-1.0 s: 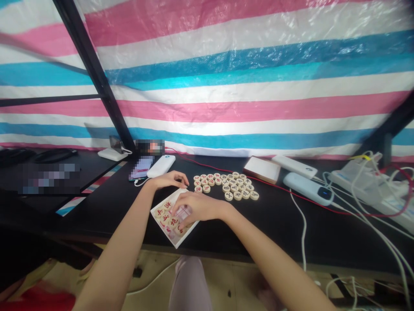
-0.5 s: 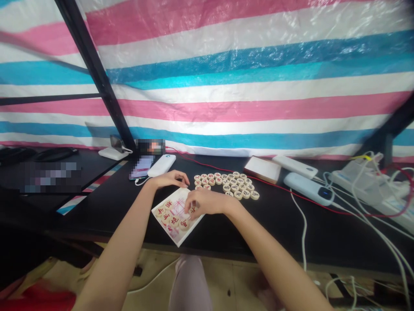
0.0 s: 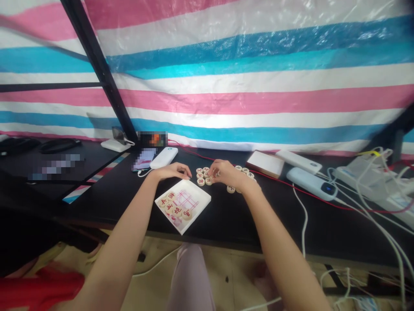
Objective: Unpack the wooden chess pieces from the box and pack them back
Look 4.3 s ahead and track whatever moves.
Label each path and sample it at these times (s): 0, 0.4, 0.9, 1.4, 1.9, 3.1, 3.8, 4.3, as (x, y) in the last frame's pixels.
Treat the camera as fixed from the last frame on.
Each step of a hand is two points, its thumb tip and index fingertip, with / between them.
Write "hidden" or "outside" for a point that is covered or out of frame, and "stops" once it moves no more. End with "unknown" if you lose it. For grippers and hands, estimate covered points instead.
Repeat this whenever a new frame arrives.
round wooden chess piece: (187, 214) (187, 214) (187, 214) (191, 203) (221, 176) stops
right hand: (212, 181)/(209, 178) (215, 184)/(214, 184) (198, 189)/(201, 188) (188, 211)/(191, 204) (221, 178)/(221, 175) (224, 176)/(221, 176) (187, 203)/(180, 195) (183, 208)/(177, 202)

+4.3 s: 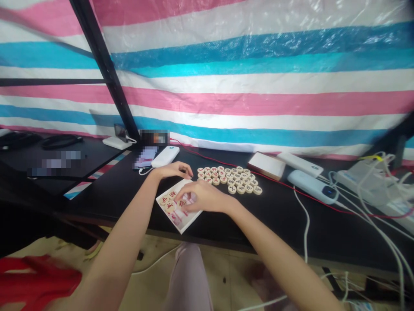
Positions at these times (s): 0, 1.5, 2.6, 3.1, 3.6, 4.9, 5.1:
round wooden chess piece: (184, 208) (201, 187) stops
round wooden chess piece: (172, 194) (172, 199) (208, 183) (208, 185) stops
round wooden chess piece: (169, 206) (169, 206) (169, 206) (169, 206) (166, 212) (217, 186) (217, 187)
right hand: (184, 207)/(179, 201) (179, 207)/(167, 206) (210, 187)/(204, 181) (211, 188)/(204, 184) (175, 221)/(164, 216) (216, 189)/(215, 186) (216, 189)/(213, 187)

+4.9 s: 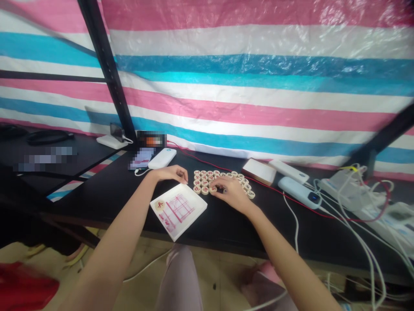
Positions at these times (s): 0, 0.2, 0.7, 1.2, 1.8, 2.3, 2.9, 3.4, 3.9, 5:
white square box tray: (179, 210) (179, 210) (179, 210) (179, 210) (179, 210) (179, 210) (179, 210) (179, 210) (163, 221) (160, 206)
folded paper chessboard: (177, 211) (177, 211) (177, 211) (177, 211) (177, 211) (177, 211) (177, 211) (171, 215) (166, 220) (172, 230)
round wooden chess piece: (160, 205) (160, 205) (160, 205) (162, 208) (231, 188) (221, 191) (214, 192) (219, 191) stops
left hand: (187, 185)/(186, 182) (187, 184)/(187, 182) (186, 185)/(187, 182) (186, 185)/(187, 183) (186, 185)/(189, 182) (186, 185)/(190, 183) (186, 184)/(189, 181) (185, 185)/(192, 181) (171, 198)/(181, 188) (162, 187)/(169, 181)
right hand: (212, 192)/(211, 189) (212, 192)/(210, 190) (208, 190)/(203, 188) (159, 211)/(164, 206) (229, 189)/(230, 187) (221, 191)/(222, 190) (210, 196)/(208, 193) (175, 210)/(174, 197) (181, 203)/(181, 202) (176, 242)/(168, 228)

